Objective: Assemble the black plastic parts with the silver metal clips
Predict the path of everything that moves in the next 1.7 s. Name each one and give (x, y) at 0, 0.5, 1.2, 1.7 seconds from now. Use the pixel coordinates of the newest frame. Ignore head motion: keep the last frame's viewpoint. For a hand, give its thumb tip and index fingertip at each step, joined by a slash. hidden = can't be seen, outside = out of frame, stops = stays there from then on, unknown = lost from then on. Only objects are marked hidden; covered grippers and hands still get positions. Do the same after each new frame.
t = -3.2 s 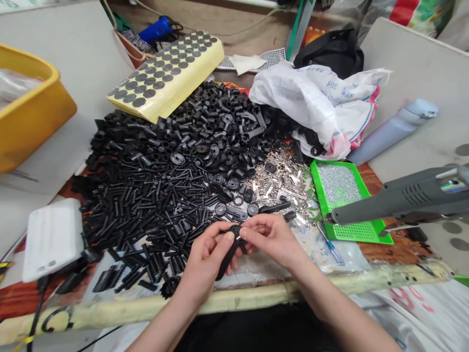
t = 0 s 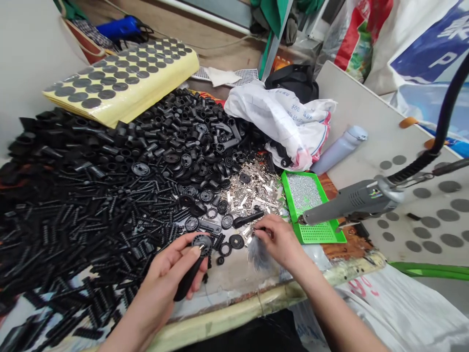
black plastic arm with round head: (193, 264) (175, 260) (117, 263) outside
left hand: (206, 243)/(207, 236) (189, 239)/(187, 236) (125, 245)/(123, 246) outside
right hand: (259, 229)/(254, 231) (234, 234)/(227, 233) (209, 250)/(202, 246) (142, 295)/(135, 301)

